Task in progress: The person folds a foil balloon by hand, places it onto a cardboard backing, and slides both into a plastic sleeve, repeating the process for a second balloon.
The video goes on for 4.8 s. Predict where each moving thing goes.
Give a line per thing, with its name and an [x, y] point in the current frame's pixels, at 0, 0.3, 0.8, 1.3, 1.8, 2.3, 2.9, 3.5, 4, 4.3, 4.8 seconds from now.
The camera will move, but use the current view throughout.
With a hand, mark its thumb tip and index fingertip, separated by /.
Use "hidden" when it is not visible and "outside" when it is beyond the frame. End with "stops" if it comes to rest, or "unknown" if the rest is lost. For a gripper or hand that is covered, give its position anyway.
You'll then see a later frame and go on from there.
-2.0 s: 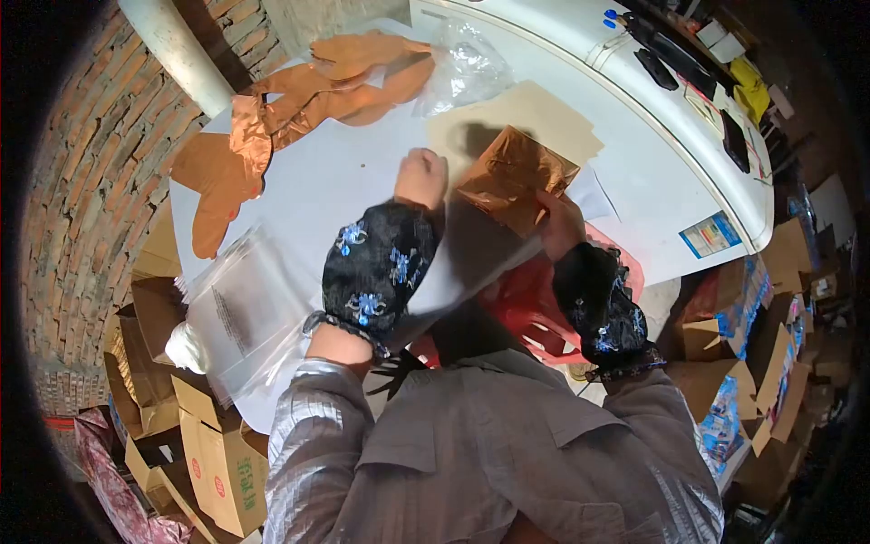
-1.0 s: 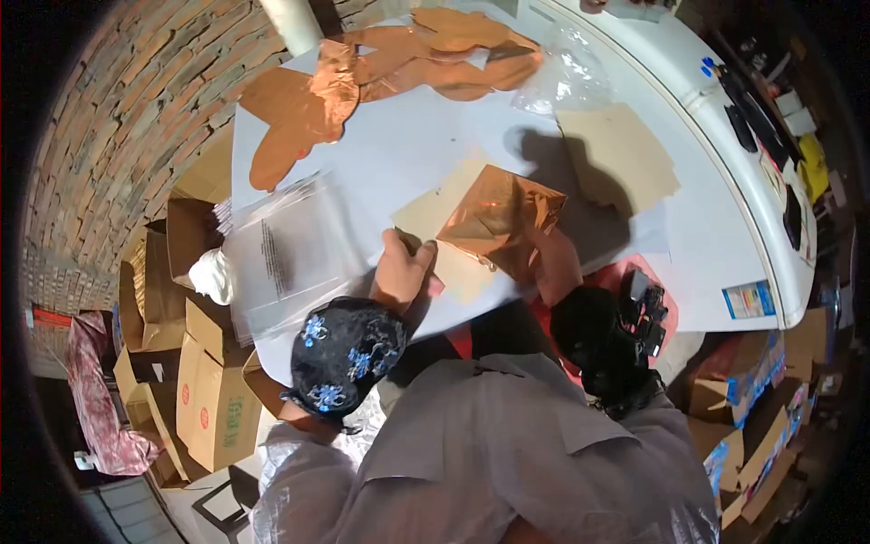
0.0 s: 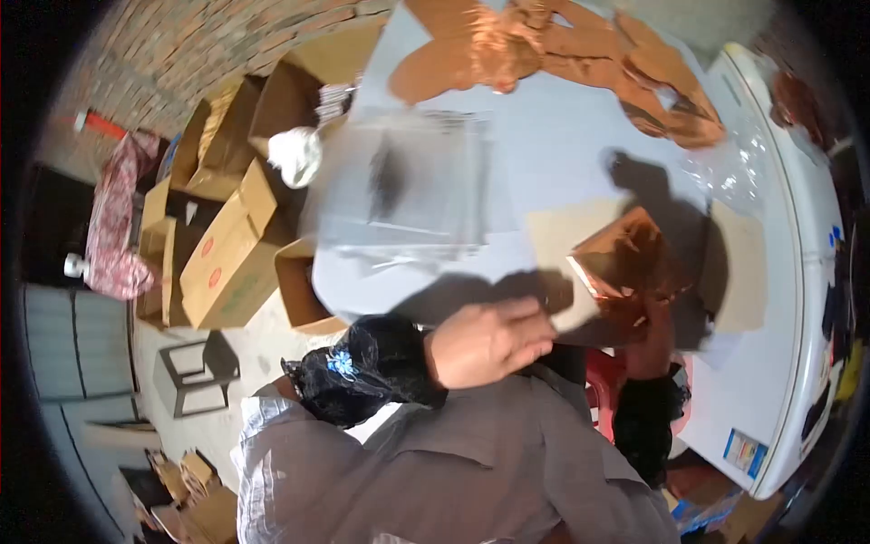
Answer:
folded copper foil balloon: [628, 265] [644, 264] [653, 263] [643, 260] [638, 264] [637, 263] [634, 265] [630, 263] [631, 259] [637, 264] [637, 263]
white cloth: [294, 155] [294, 155] [294, 155] [291, 156] [281, 125] [249, 120] [155, 278] [179, 226] [155, 282] [174, 172] [294, 116]
left hand: [544, 349]/[547, 334] [317, 232]/[317, 235] [295, 185]/[285, 187] [298, 180]/[295, 174] [250, 102]/[245, 99] [309, 49]/[312, 41] [266, 115]/[269, 106] [149, 212]/[154, 207] [108, 201]/[117, 201] [113, 95]/[117, 94] [267, 137]/[258, 130]
right hand: [637, 311]/[641, 292] [649, 302]/[657, 282] [667, 296]/[661, 290] [653, 288]/[645, 286] [656, 294]/[651, 290] [654, 284]/[651, 273] [653, 289]/[644, 282] [651, 287]/[648, 275] [656, 284]/[655, 278] [656, 284]/[646, 281] [660, 286]/[651, 269]

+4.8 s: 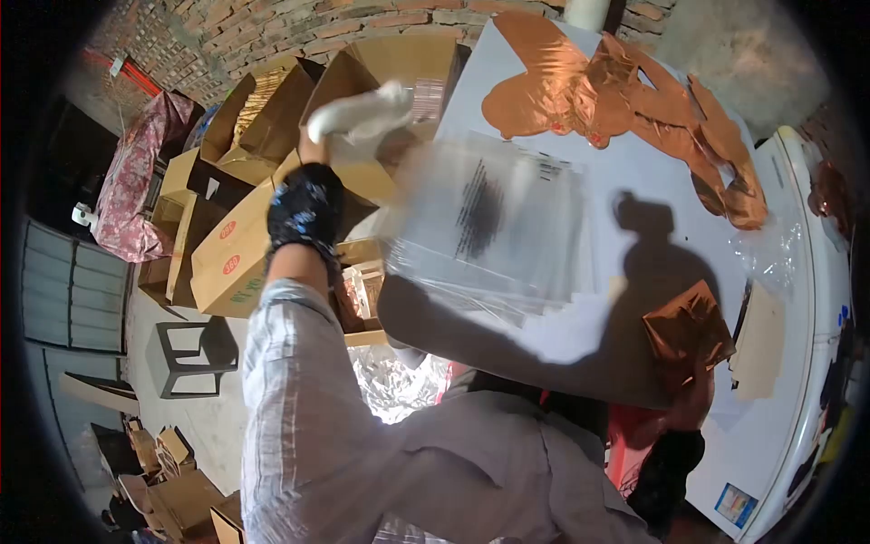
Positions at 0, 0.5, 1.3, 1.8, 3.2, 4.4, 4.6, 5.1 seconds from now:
folded copper foil balloon: [688, 333] [694, 331] [678, 373] [680, 365] [670, 363] [654, 382] stops
beige cardboard backing: [642, 333] [642, 333] [642, 333] [642, 333] [666, 358] [639, 365] stops
white cloth: [360, 114] [381, 163] stops
left hand: [325, 130]/[316, 120] [346, 169]/[346, 159] [613, 442]/[644, 421] [667, 364]/[686, 349] [657, 375]/[675, 350] [639, 395]/[668, 370] [636, 397]/[665, 372] unknown
right hand: [705, 357]/[698, 339] [693, 367]/[692, 356] [686, 403]/[686, 386] [679, 375]/[674, 363] [667, 386]/[685, 392] [676, 398]/[644, 394] [685, 400]/[648, 399] [678, 398]/[645, 395]

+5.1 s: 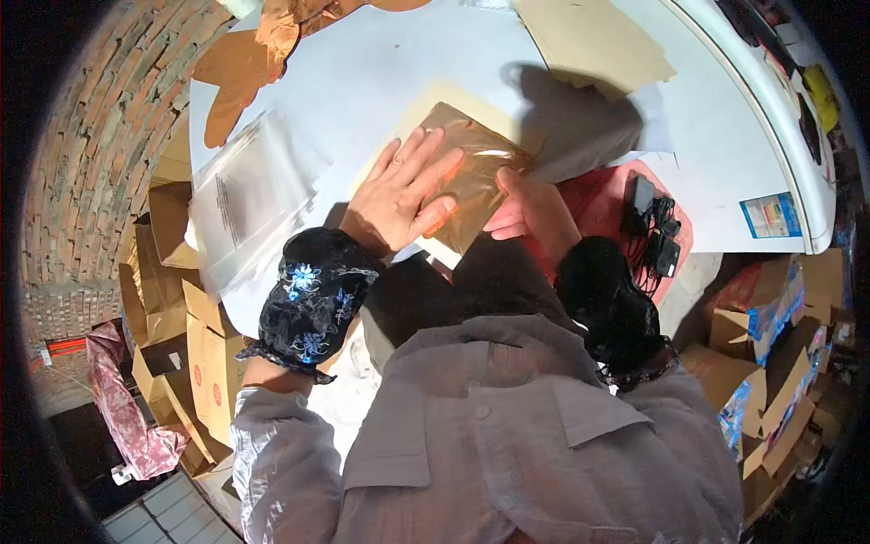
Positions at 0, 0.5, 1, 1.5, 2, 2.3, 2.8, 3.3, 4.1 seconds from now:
folded copper foil balloon: [466, 173] [462, 170] [454, 178] [453, 180] [452, 179] [453, 178] [453, 176] [444, 177] [445, 175]
beige cardboard backing: [454, 173] [444, 173] [424, 192] [416, 197] [417, 195] [418, 193] [419, 192] [408, 192] [408, 192]
right hand: [510, 160]/[489, 191] [489, 179]/[483, 201] [482, 193]/[475, 199] [482, 192]/[476, 200] [482, 191]/[479, 197] [482, 189]/[478, 198] [482, 190]/[479, 200] [482, 188]/[479, 199] [477, 194]/[473, 195]

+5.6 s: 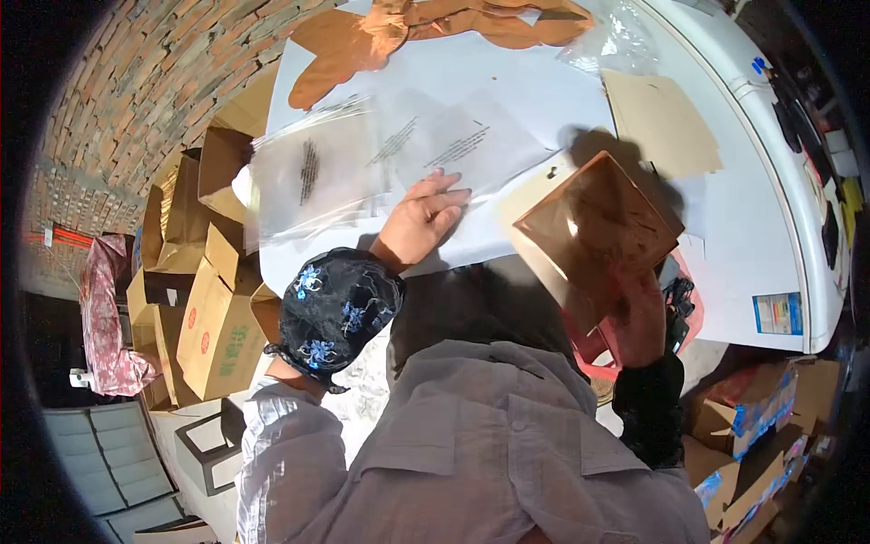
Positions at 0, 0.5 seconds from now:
folded copper foil balloon: [598, 234] [593, 262]
beige cardboard backing: [582, 241] [578, 266]
clear plastic sleeve: [465, 147] [475, 166]
left hand: [453, 214]/[462, 197] [473, 218]/[465, 196]
right hand: [610, 281]/[613, 255] [618, 295]/[611, 279]

